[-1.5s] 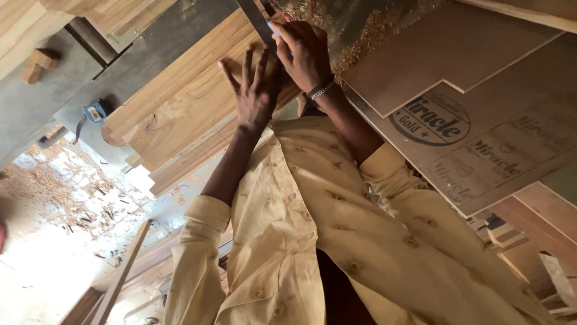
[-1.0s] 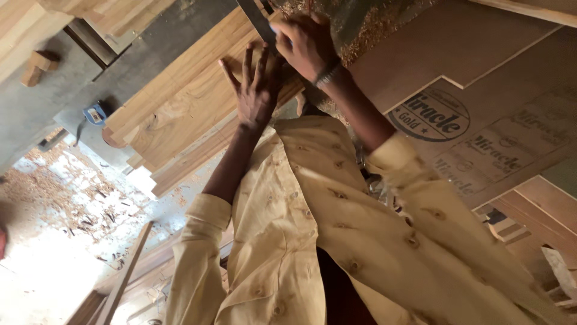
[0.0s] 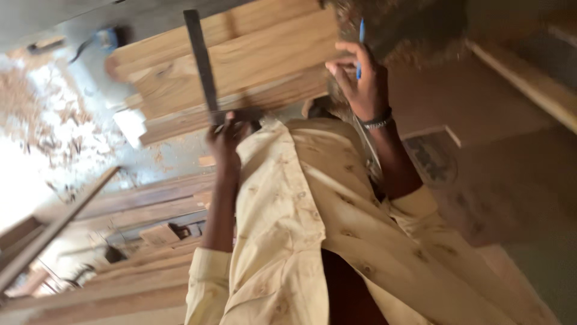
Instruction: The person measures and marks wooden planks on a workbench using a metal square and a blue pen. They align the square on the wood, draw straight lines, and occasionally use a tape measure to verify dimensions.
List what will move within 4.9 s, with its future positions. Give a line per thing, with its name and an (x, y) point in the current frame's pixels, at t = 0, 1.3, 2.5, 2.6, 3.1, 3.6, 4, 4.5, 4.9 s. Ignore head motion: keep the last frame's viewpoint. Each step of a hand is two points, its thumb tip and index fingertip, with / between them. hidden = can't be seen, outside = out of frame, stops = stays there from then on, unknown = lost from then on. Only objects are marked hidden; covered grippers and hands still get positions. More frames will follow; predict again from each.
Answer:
metal try square: (205, 74) (225, 61) (232, 53) (229, 45) (230, 37) (238, 59) (231, 59) (209, 70) (207, 71)
blue pen: (361, 45) (276, 65) (237, 67) (226, 76) (224, 89) (253, 57) (273, 58) (250, 70) (249, 67)
left hand: (229, 114)/(232, 116) (243, 94)/(252, 91) (250, 91)/(260, 95) (251, 91)/(261, 95) (255, 89)/(265, 90) (254, 91)/(265, 91) (250, 90)/(261, 90) (225, 95)/(236, 97) (224, 95)/(236, 99)
right hand: (333, 65)/(338, 46) (276, 103)/(264, 89) (231, 59)/(232, 67) (214, 71)/(226, 80) (206, 82)/(222, 83) (247, 66)/(247, 65) (280, 99)/(263, 78) (259, 106)/(242, 87) (258, 105)/(242, 82)

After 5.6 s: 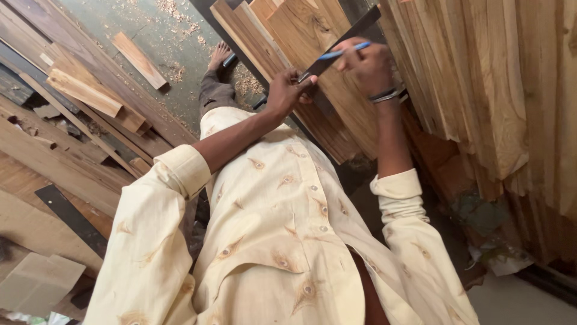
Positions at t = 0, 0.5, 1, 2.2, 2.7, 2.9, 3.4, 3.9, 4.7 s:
metal try square: (332, 54) (332, 55) (331, 53) (338, 45) (295, 56) (294, 51) (308, 75) (245, 43) (198, 21)
blue pen: (343, 51) (378, 24) (337, 55) (327, 67) (379, 97) (387, 130) (348, 128) (334, 155) (379, 195)
left hand: (314, 79)/(307, 85) (315, 79)/(308, 86) (316, 79)/(309, 85) (310, 81)/(304, 86) (296, 81)/(291, 86) (300, 81)/(295, 84) (308, 116)/(303, 120) (246, 107)/(247, 106) (240, 81)/(235, 91)
right hand: (343, 43)/(334, 52) (368, 17)/(364, 18) (334, 47)/(329, 51) (328, 58)/(323, 61) (369, 96)/(367, 85) (377, 125)/(382, 112) (316, 146)/(341, 122) (321, 155)/(330, 142) (386, 185)/(393, 181)

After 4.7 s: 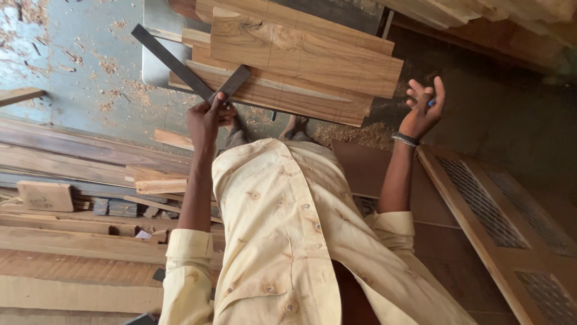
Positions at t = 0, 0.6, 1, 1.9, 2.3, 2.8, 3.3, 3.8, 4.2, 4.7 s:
metal try square: (180, 70) (168, 66) (155, 86) stops
blue pen: (431, 103) (420, 77) (430, 78) (168, 115) (273, 125) (312, 148) (348, 99) (418, 91) (392, 77) (402, 78)
blue tape measure: hidden hidden hidden (32, 19) outside outside (314, 113) (251, 76) (236, 65) (246, 60)
left hand: (221, 93)/(227, 103) (194, 101)/(209, 103) (169, 98)/(171, 96) (42, 177)/(41, 170) outside outside (314, 124)/(310, 96) (238, 72)/(237, 64) (226, 60)/(224, 52) (236, 57)/(236, 48)
right hand: (430, 87)/(440, 77) (413, 61)/(422, 51) (426, 68)/(419, 61) (153, 131)/(146, 113) (252, 128)/(252, 111) (298, 140)/(303, 126) (317, 108)/(327, 91) (381, 96)/(387, 94) (364, 89)/(369, 88) (372, 85)/(377, 84)

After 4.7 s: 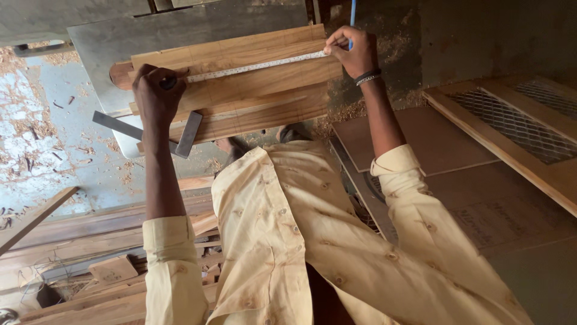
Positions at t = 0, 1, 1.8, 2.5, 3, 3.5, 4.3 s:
left hand: (179, 81)/(175, 73) (179, 82)/(175, 75) (191, 79)/(183, 74) (192, 80)/(185, 76) (192, 78)/(185, 75) (187, 78)/(181, 74) (185, 80)/(181, 72)

